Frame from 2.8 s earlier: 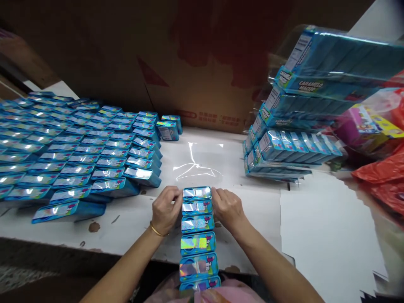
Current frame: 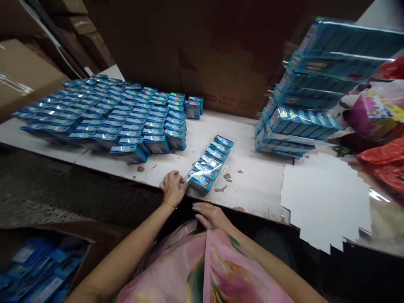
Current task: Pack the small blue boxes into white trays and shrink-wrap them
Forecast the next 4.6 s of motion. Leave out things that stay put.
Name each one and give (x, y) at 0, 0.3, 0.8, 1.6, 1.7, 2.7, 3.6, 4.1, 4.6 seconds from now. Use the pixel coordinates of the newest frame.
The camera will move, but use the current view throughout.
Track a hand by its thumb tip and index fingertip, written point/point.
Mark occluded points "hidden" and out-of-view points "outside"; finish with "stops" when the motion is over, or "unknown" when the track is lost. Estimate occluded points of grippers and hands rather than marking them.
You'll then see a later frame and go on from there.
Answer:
tray of small blue boxes: (211, 163) (211, 163) (211, 163) (208, 163) (213, 153) (326, 97) stops
clear plastic shrink-wrap sleeve: (209, 166) (210, 166) (209, 165) (207, 164) (213, 155) (326, 97) stops
flat white cardboard tray blank: (325, 199) (325, 199) (325, 199) (325, 199) (325, 199) (325, 199) (213, 173) (214, 177) (213, 172)
left hand: (186, 182)/(183, 184) (185, 184)/(184, 187) (183, 184)/(182, 186) (182, 165)/(182, 167) (181, 138)/(181, 141) (302, 68)/(292, 74) (196, 203)/(204, 190) (195, 196)/(199, 193) (200, 190)/(202, 192)
right hand: (200, 213)/(195, 208) (197, 203)/(192, 191) (195, 207)/(191, 195) (235, 137)/(236, 138) (256, 131)/(257, 134) unknown

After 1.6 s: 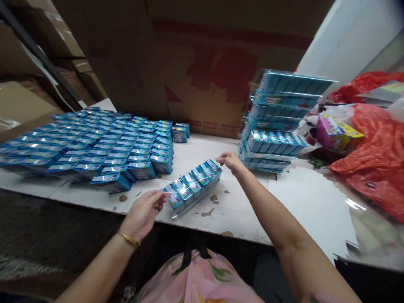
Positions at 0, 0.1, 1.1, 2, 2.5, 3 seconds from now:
tray of small blue boxes: (193, 187) (196, 178) (287, 123) stops
clear plastic shrink-wrap sleeve: (193, 189) (196, 179) (287, 123) stops
flat white cardboard tray blank: (312, 210) (312, 210) (312, 210) (200, 198) (202, 201) (201, 196)
left hand: (164, 194)/(165, 195) (161, 168)/(162, 170) (259, 106)/(253, 109) (182, 233)/(191, 217) (181, 225)/(186, 221) (186, 218)/(188, 219)
right hand: (216, 160)/(218, 162) (232, 155)/(234, 158) unknown

